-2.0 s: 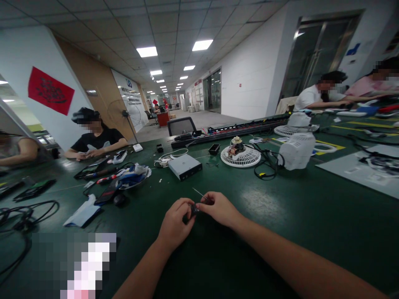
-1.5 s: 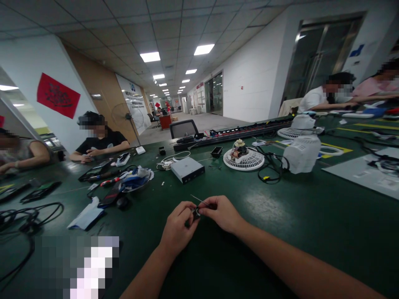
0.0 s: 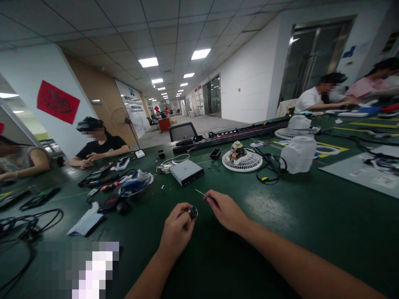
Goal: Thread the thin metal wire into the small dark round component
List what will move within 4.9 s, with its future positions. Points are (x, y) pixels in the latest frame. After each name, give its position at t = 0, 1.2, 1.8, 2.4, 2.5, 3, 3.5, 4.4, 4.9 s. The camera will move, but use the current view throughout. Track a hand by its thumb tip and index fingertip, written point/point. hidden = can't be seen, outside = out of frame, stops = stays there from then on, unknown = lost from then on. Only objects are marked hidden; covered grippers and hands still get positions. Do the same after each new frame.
small dark cylindrical component: (193, 213) (192, 215) (191, 214) (192, 215) (192, 214) (187, 207) (189, 209) (194, 216) (195, 221)
thin metal pin tool with dark handle: (204, 195) (202, 211) (204, 208) (204, 211) (205, 206) (206, 202) (210, 197) (207, 206) (209, 211)
left hand: (192, 218)/(189, 228) (191, 220)/(188, 229) (191, 219)/(187, 229) (191, 220)/(188, 229) (191, 220)/(188, 228) (186, 210)/(186, 213) (188, 213)/(187, 213) (196, 222)/(199, 209) (196, 224)/(200, 219)
right hand: (208, 200)/(204, 201) (209, 210)/(202, 210) (209, 208)/(206, 210) (210, 211)/(206, 212) (211, 207)/(209, 208) (204, 203)/(204, 201) (210, 198)/(208, 201) (201, 210)/(201, 210) (201, 218)/(202, 217)

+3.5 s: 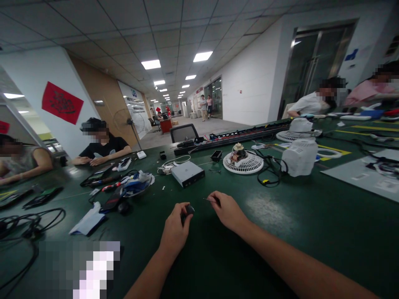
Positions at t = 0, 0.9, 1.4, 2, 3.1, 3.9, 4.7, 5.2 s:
small dark cylindrical component: (190, 210) (194, 218) (195, 223) (184, 214) (187, 217) stops
thin metal pin tool with dark handle: (211, 199) (207, 208) (209, 213) (202, 206) (201, 210) (202, 214) (206, 211) (206, 209)
small round metal cap: hidden hidden hidden (189, 211) (193, 215) (192, 217) (208, 230) (208, 230)
left hand: (189, 214)/(187, 215) (196, 224)/(199, 211) (196, 226)/(201, 221) (188, 217)/(188, 209) (189, 220)/(192, 213) (188, 221)/(192, 216) (185, 220)/(187, 214) (188, 218)/(187, 211)
right hand: (210, 200)/(208, 203) (202, 212)/(201, 212) (201, 220)/(202, 218) (208, 208)/(201, 207) (206, 211)/(201, 210) (207, 214)/(202, 214) (204, 224)/(210, 215) (209, 216)/(207, 215)

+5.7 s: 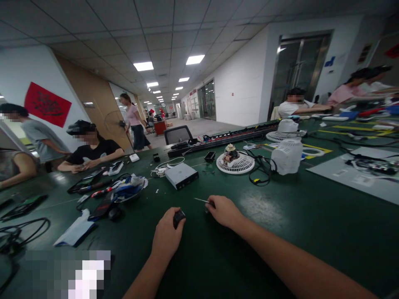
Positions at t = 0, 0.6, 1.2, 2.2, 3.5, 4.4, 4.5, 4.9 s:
small dark cylindrical component: (179, 217) (180, 217) (187, 224) (191, 229) (189, 221) (184, 221) stops
thin metal pin tool with dark handle: (205, 202) (205, 203) (200, 205) (197, 210) (197, 208) (198, 212) (197, 216) (197, 216)
small round metal cap: (206, 210) (200, 215) (192, 220) hidden (193, 219) (189, 218) stops
left hand: (182, 218)/(181, 210) (184, 218)/(182, 210) (193, 227)/(194, 214) (193, 233)/(196, 218) (191, 227)/(192, 215) (188, 224)/(188, 214) stops
right hand: (207, 205)/(207, 208) (207, 218)/(206, 212) (196, 218)/(193, 216) (194, 225)/(202, 223) (198, 214)/(197, 210) (203, 212)/(198, 213) (203, 215)/(199, 215) (203, 216)/(199, 217)

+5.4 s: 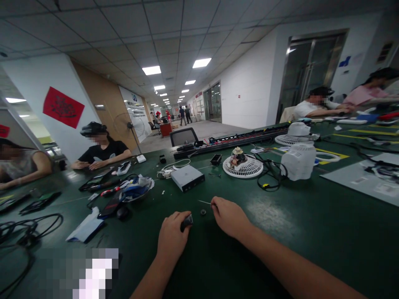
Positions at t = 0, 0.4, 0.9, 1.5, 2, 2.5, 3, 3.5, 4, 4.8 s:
small dark cylindrical component: (186, 222) (186, 221) (190, 220) (194, 228) (197, 228) (194, 222) (189, 222) (189, 223) (186, 221) (193, 227)
thin metal pin tool with dark handle: (209, 203) (202, 209) (204, 206) (202, 214) (205, 220) (203, 207) (202, 213) (204, 217) (209, 207) (202, 216)
small round metal cap: (203, 212) hidden hidden hidden (201, 226) (199, 220) (194, 220) (201, 222) stops
left hand: (188, 224)/(190, 213) (189, 224)/(188, 213) (193, 224)/(192, 213) (199, 232)/(200, 218) (200, 233)/(202, 221) (196, 228)/(197, 217) (193, 226)/(191, 216) (193, 226)/(192, 216) (190, 224)/(190, 216) (199, 232)/(199, 220)
right hand: (213, 207)/(211, 209) (202, 214)/(203, 212) (204, 213)/(203, 212) (200, 221)/(201, 220) (200, 230)/(201, 222) (204, 214)/(203, 211) (209, 212)/(206, 214) (210, 216)/(206, 217) (208, 221)/(212, 214) (201, 223)/(199, 220)

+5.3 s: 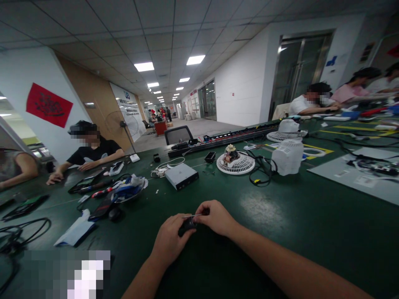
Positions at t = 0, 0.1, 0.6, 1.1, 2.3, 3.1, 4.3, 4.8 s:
left hand: (192, 230)/(194, 218) (191, 229)/(193, 217) (191, 227)/(191, 214) (192, 229)/(191, 216) (191, 228)/(192, 215) (192, 233)/(195, 223) (186, 224)/(185, 217) (186, 224)/(186, 217)
right hand: (195, 220)/(195, 218) (194, 219)/(194, 219) (196, 220)/(193, 218) (196, 221)/(193, 221) (198, 220)/(197, 218) (196, 226)/(198, 220) (201, 215)/(198, 215) (201, 214)/(198, 215)

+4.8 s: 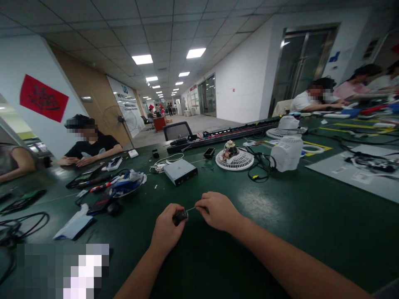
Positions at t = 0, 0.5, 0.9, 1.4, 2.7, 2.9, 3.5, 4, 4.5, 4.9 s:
small dark cylindrical component: (180, 217) (181, 217) (178, 216) (181, 216) (188, 230) (186, 225) (188, 228) (187, 226) (185, 225) (183, 222)
thin metal pin tool with dark handle: (194, 208) (196, 209) (206, 195) (198, 196) (196, 217) (194, 217) (194, 216) (195, 215) (195, 215) (192, 211)
left hand: (184, 218)/(184, 212) (184, 219)/(184, 213) (182, 217)/(182, 210) (185, 219)/(185, 211) (195, 230)/(199, 224) (192, 228)/(195, 221) (192, 229)/(198, 221) (192, 229)/(197, 220) (192, 227)/(194, 218) (190, 222)/(190, 218)
right hand: (199, 208)/(196, 210) (201, 207)/(201, 209) (205, 203)/(211, 199) (198, 204)/(196, 202) (196, 225)/(196, 221) (196, 219)/(194, 217) (196, 222)/(196, 219) (195, 224)/(195, 218) (194, 225)/(193, 217) (191, 218)/(192, 213)

